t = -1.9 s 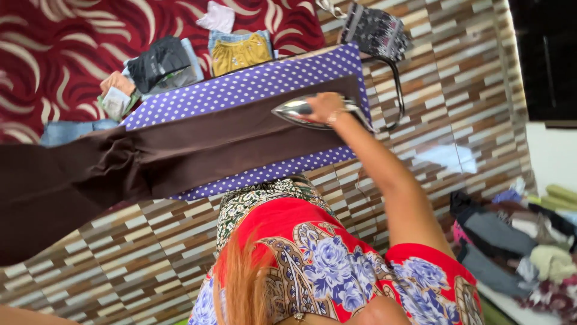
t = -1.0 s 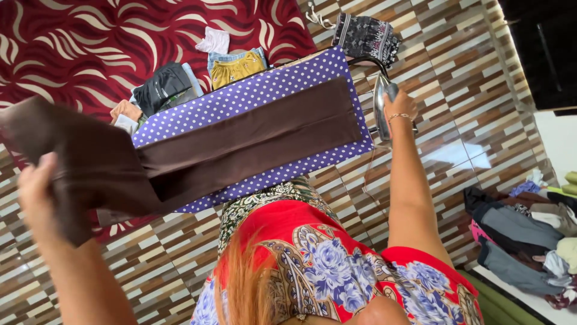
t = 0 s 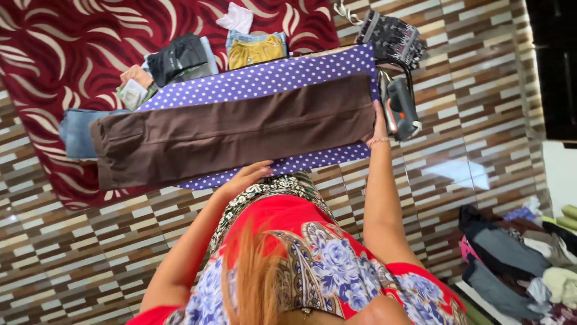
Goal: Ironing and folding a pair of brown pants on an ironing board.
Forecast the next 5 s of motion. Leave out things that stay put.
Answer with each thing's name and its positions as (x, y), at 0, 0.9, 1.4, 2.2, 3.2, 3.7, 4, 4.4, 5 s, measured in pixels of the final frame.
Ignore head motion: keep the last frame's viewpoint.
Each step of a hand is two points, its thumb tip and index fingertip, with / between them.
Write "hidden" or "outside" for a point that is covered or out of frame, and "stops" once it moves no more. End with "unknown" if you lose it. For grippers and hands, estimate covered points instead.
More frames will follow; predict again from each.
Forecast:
brown pants: (236, 134) (242, 131) (248, 129) (218, 127) (243, 136) (246, 135) (216, 135) (219, 135) (208, 143)
left hand: (266, 169)/(272, 161) (252, 174)/(256, 167) (251, 175)/(253, 168) (219, 143)/(236, 134) (189, 151)/(185, 146) (186, 159)/(165, 150) (189, 144)/(202, 138) (213, 141)/(209, 139) (184, 154)/(180, 151)
right hand: (380, 100)/(363, 99) (377, 114)/(383, 121) (372, 107)/(388, 103) (242, 130)/(251, 123) (291, 129)/(303, 108) (302, 125)/(315, 119) (206, 167)/(208, 144) (223, 157)/(221, 133) (219, 142)/(219, 115)

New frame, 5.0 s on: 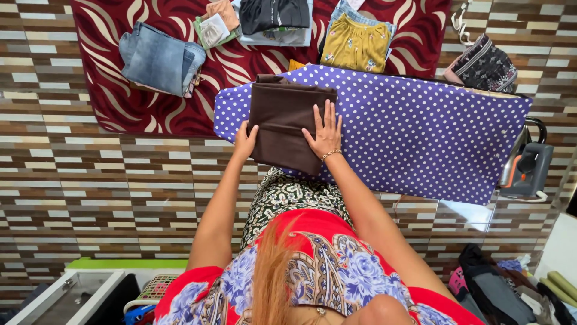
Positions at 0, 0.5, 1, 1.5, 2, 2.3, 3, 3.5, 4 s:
brown pants: (288, 124) (318, 125) (336, 133) (341, 130) (373, 145) (369, 152) (354, 142) (349, 140) (362, 142)
left hand: (258, 124)/(253, 119) (369, 160)/(370, 145) (284, 122)/(265, 105) (294, 119)/(286, 115) (387, 166)/(396, 153) (354, 145)/(351, 136) (337, 147)/(326, 130) (334, 144)/(325, 129) (345, 148)/(345, 121)
right hand: (303, 129)/(316, 103) (390, 138)/(384, 129) (410, 170)/(407, 168) (351, 171)/(348, 169) (342, 176)/(343, 164) (377, 174)/(381, 161) (400, 170)/(411, 160) (395, 190)/(401, 187) (425, 159)/(442, 163)

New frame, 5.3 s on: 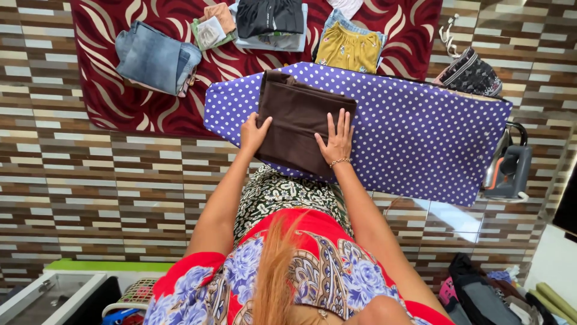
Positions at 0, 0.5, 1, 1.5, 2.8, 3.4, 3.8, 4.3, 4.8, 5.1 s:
brown pants: (303, 124) (304, 129) (288, 120) (291, 120) (266, 34) (266, 34) (266, 34) hidden hidden hidden
left hand: (272, 118)/(261, 114) (272, 133)/(258, 123) (266, 136)/(237, 126) (266, 135)/(255, 131) (286, 128)/(278, 104) (321, 176)/(326, 150) (393, 232)/(424, 219) (431, 281)/(459, 276) (476, 270)/(500, 264) (479, 253)/(500, 249)
right hand: (315, 132)/(330, 110) (327, 134)/(356, 127) (321, 140)/(336, 130) (312, 137)/(326, 132) (339, 119)/(353, 102) (364, 166)/(389, 155) (414, 241)/(447, 246) (444, 304)/(472, 316) (463, 303)/(483, 307) (469, 299)/(483, 305)

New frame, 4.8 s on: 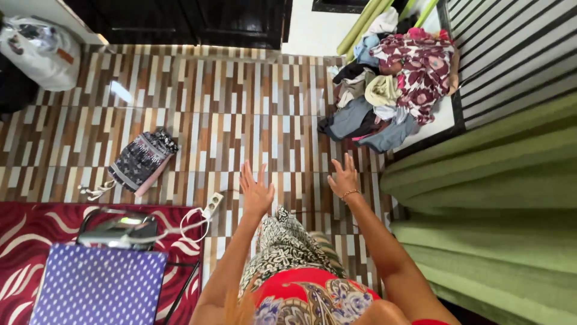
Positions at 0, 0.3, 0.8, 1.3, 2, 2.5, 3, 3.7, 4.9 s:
maroon and white patterned garment: (417, 70) (417, 70) (417, 70) (355, 128) (279, 141) (280, 153) (269, 154) (260, 160) (253, 154)
cream garment: (382, 91) (382, 91) (382, 91) (365, 116) (350, 139) (384, 151) (410, 122) stops
white and light grey garment: (389, 113) (389, 113) (389, 113) (389, 113) (389, 113) (389, 113) (389, 113) (386, 108) (415, 88)
slate grey garment: (390, 135) (390, 135) (390, 135) (390, 135) (390, 135) (390, 135) (390, 135) (390, 135) (363, 145)
left hand: (272, 184)/(263, 163) (262, 172)/(254, 153) (266, 190)/(263, 178) (286, 162)/(299, 163) (242, 160)/(253, 154) (251, 173)/(254, 172) (249, 174)/(250, 171) (251, 175)/(249, 172) (258, 174)/(257, 171)
right hand: (328, 176)/(332, 157) (342, 148)/(349, 134) (391, 124)/(413, 123) (329, 158)/(325, 158) (351, 147)/(365, 136) (419, 149)/(421, 148) (387, 147)/(398, 154) (437, 107)/(430, 102) (374, 121)/(379, 121)

